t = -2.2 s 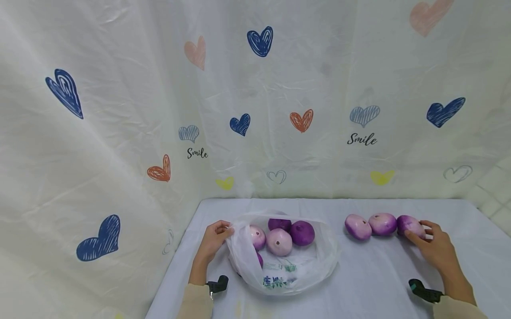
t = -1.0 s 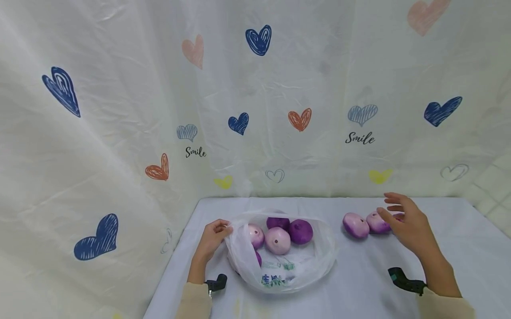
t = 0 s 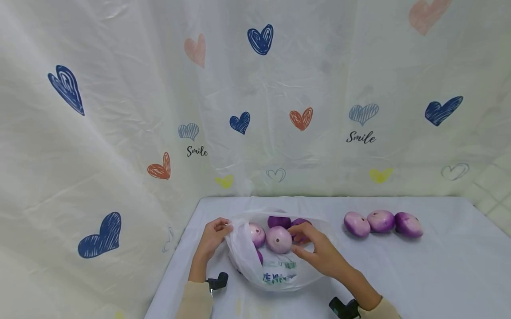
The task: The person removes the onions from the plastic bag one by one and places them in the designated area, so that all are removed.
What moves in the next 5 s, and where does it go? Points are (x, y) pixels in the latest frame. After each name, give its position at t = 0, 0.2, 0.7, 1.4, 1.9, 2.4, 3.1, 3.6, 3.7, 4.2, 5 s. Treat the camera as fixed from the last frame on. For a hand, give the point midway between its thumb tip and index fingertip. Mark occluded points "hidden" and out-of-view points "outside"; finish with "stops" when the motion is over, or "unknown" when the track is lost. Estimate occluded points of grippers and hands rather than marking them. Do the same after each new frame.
dark purple onion: (259, 258) (259, 258) (259, 258) (259, 257) (261, 258) (267, 252) (290, 238) (306, 235) (309, 235) (325, 233) (353, 226)
right hand: (297, 241) (285, 253) (270, 261) (257, 258) (262, 257) (272, 252) (298, 240) (314, 237) (318, 237) (335, 235) (362, 229)

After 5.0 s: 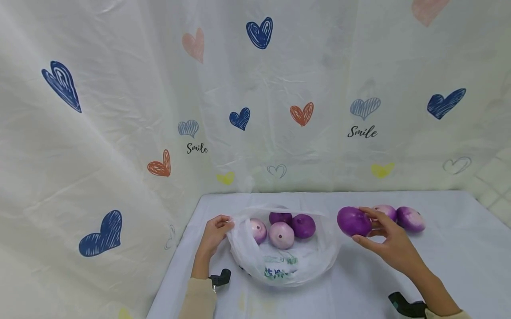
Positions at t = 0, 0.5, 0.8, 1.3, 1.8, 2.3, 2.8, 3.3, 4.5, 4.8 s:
dark purple onion: (354, 222) (362, 219) (367, 219) (372, 222) (373, 226) (370, 233) (368, 235) stops
right hand: (364, 225) (372, 222) (377, 220) (381, 221) (384, 227) (380, 233) (377, 235) (377, 237) (382, 239) (381, 239)

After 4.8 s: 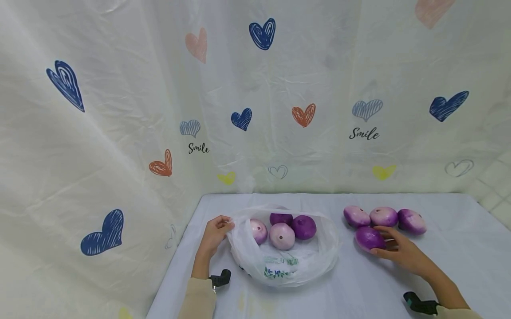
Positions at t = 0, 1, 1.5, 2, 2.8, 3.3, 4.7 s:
right hand: (381, 241) (382, 234) (356, 232) (315, 240) (286, 236) (280, 241) (285, 238)

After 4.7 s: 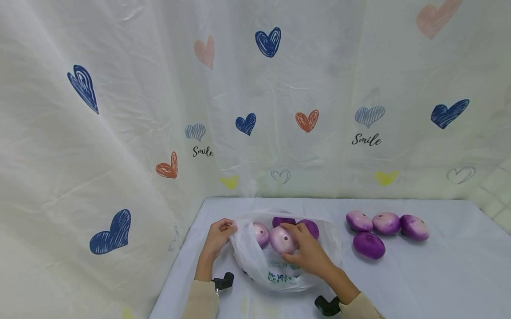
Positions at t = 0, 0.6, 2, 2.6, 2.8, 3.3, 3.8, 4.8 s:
pale pink and purple onion: (283, 239) (293, 236) (352, 230) (384, 227) (389, 229) (395, 235) (397, 238) (400, 244)
right hand: (288, 242) (298, 239) (359, 232) (391, 227) (396, 230) (402, 234) (405, 238) (408, 242)

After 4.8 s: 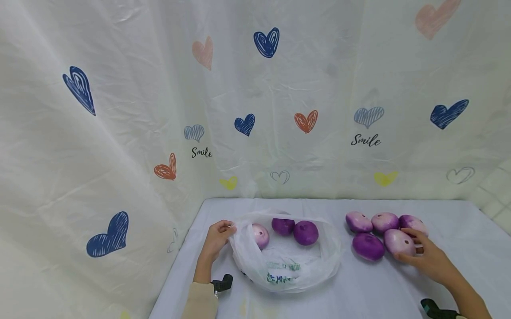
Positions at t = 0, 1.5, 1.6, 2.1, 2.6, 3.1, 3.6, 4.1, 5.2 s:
dark purple onion: (306, 233) (306, 233) (306, 233) (306, 233) (306, 233) (306, 233) (306, 233) (305, 234) (296, 245)
right hand: (408, 241) (412, 245) (412, 245) (414, 238) (378, 230) (320, 240) (307, 238) (307, 236) (302, 246)

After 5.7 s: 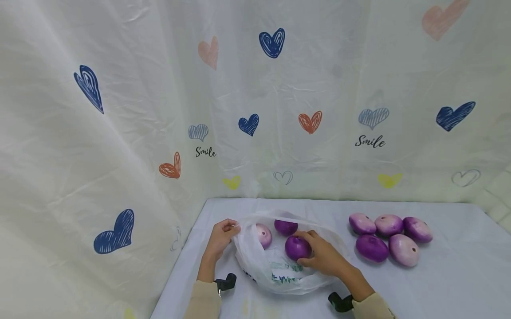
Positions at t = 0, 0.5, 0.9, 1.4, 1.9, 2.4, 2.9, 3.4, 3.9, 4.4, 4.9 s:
dark purple onion: (298, 247) (298, 244) (299, 240) (304, 234) (310, 228) (318, 223) (327, 219) (341, 217) (369, 225) (397, 229) (413, 233)
right hand: (303, 248) (303, 246) (304, 242) (309, 235) (316, 230) (324, 225) (334, 220) (349, 218) (378, 225) (406, 230) (422, 233)

